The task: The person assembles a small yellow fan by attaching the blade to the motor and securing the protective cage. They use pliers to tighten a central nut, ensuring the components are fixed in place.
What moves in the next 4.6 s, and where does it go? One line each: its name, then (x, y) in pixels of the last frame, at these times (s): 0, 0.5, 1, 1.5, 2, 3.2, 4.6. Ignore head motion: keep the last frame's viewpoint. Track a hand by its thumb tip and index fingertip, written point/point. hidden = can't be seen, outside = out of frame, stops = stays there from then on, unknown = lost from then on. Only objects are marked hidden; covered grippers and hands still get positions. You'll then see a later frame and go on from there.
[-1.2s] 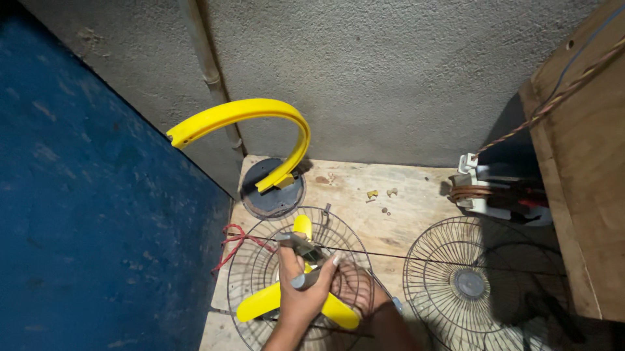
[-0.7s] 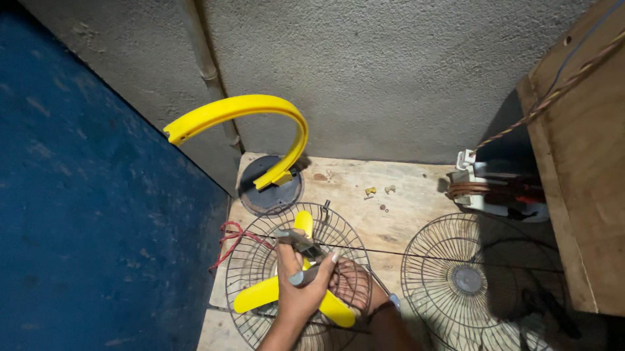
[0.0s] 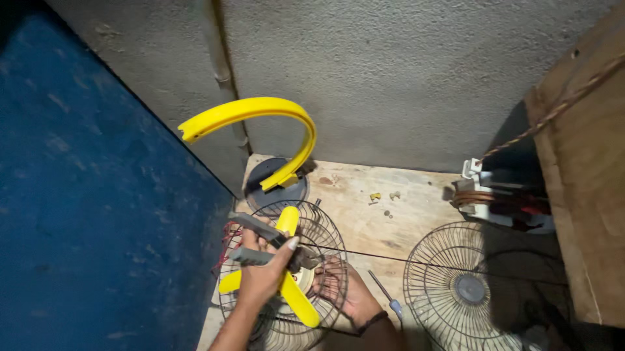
fan head with yellow blades and black wire cage: (285, 271) (272, 270) (269, 266) (272, 268) stops
grey-handled pliers: (275, 247) (247, 241) (243, 234) (247, 237) (244, 239) (243, 239) (248, 241)
left hand: (293, 243)/(270, 222) (259, 233)/(241, 208) (254, 228)/(237, 205) (259, 234)/(242, 212) (256, 233)/(240, 214) (256, 235)/(238, 214) (261, 238)/(242, 216)
right hand: (328, 266)/(324, 265) (312, 261)/(307, 258) (305, 259)/(303, 255) (312, 260)/(308, 258) (311, 257)/(306, 259) (308, 254)/(306, 260) (310, 262)/(306, 260)

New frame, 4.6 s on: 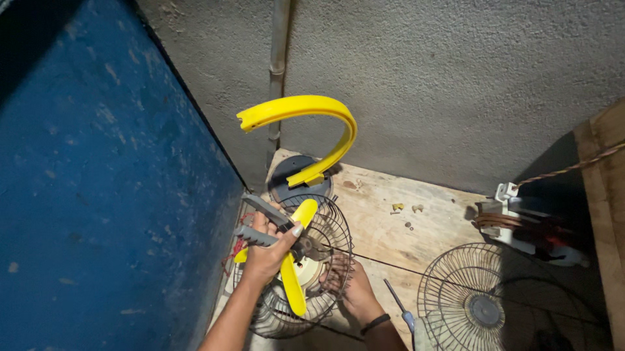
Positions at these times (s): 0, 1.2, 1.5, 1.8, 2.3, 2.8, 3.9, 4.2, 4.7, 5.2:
left hand: (299, 232)/(282, 207) (295, 234)/(278, 208) (293, 237)/(277, 209) (298, 238)/(282, 211) (304, 244)/(288, 214) (307, 240)/(290, 210) (300, 237)/(284, 209) (302, 238)/(285, 209) stops

